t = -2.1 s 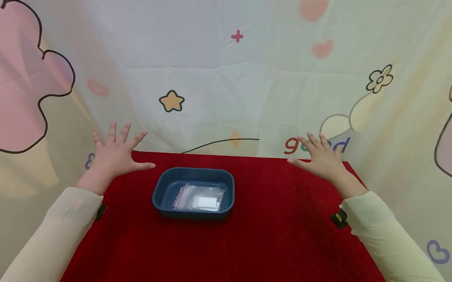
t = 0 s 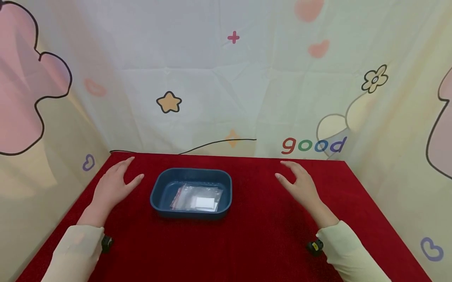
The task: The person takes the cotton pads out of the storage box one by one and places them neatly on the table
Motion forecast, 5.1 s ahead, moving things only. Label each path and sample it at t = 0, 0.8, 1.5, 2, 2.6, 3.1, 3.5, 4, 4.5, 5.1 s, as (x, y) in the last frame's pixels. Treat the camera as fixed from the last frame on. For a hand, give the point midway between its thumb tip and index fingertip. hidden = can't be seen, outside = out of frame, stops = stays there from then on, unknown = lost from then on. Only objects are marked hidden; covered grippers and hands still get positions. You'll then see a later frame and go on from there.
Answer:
left hand: (146, 167) (148, 173) (155, 175) (160, 175) (162, 176) (163, 178) stops
right hand: (278, 166) (268, 172) (253, 176) (247, 175) (239, 171) (235, 165) (231, 164) (226, 163) (219, 164) (211, 169)

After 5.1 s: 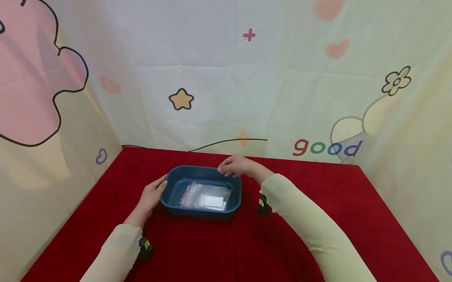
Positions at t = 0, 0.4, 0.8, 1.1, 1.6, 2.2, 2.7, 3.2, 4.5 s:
clear zip bag with white cotton pad: (208, 197) (208, 197) (208, 197) (208, 197) (208, 197) (207, 198) (207, 197) (207, 196) (207, 186)
right hand: (221, 168) (217, 171) (214, 174) (212, 176) (211, 179) (210, 184) (211, 185) (208, 183) (211, 172)

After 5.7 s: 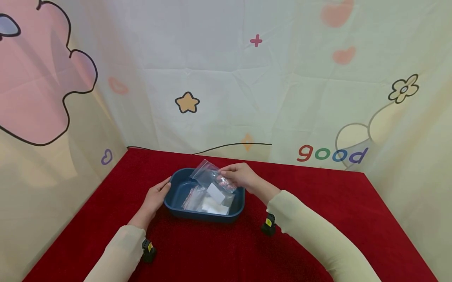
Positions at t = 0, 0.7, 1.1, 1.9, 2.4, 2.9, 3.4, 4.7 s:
clear zip bag with white cotton pad: (214, 181) (222, 181) (229, 181) (239, 179) (248, 179) (256, 181) (261, 185) (260, 198)
right hand: (222, 171) (233, 171) (239, 171) (249, 169) (257, 169) (264, 171) (270, 177) (266, 191)

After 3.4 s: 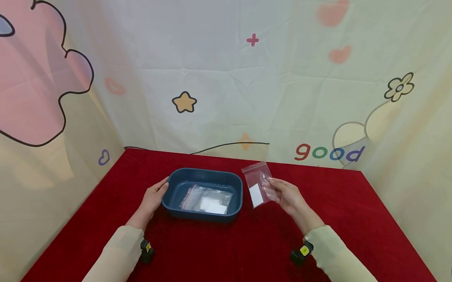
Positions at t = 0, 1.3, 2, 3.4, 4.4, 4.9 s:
clear zip bag with white cotton pad: (259, 184) (258, 197) (263, 203) (262, 206) stops
right hand: (268, 176) (264, 190) (270, 195) (271, 203) stops

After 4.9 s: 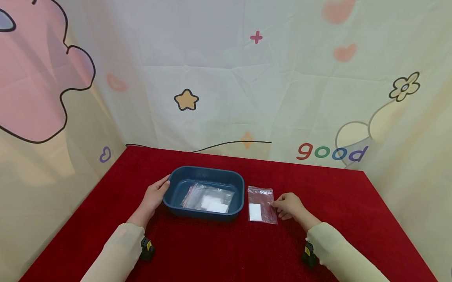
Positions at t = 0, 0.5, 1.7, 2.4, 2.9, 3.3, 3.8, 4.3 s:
right hand: (273, 202) (277, 196) (265, 173) (246, 171) (236, 168) (232, 169) (225, 170) (220, 172)

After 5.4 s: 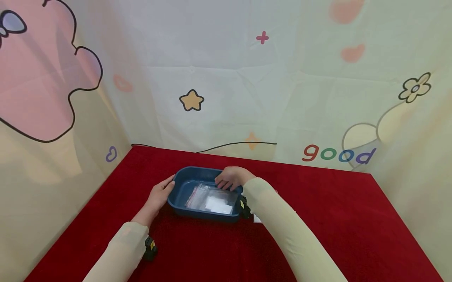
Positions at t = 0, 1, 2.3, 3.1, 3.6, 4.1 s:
clear zip bag with white cotton pad: (215, 200) (215, 200) (215, 197) (216, 191) (218, 188) (226, 182)
right hand: (218, 180) (218, 186) (215, 181) (215, 175) (217, 171) (224, 165)

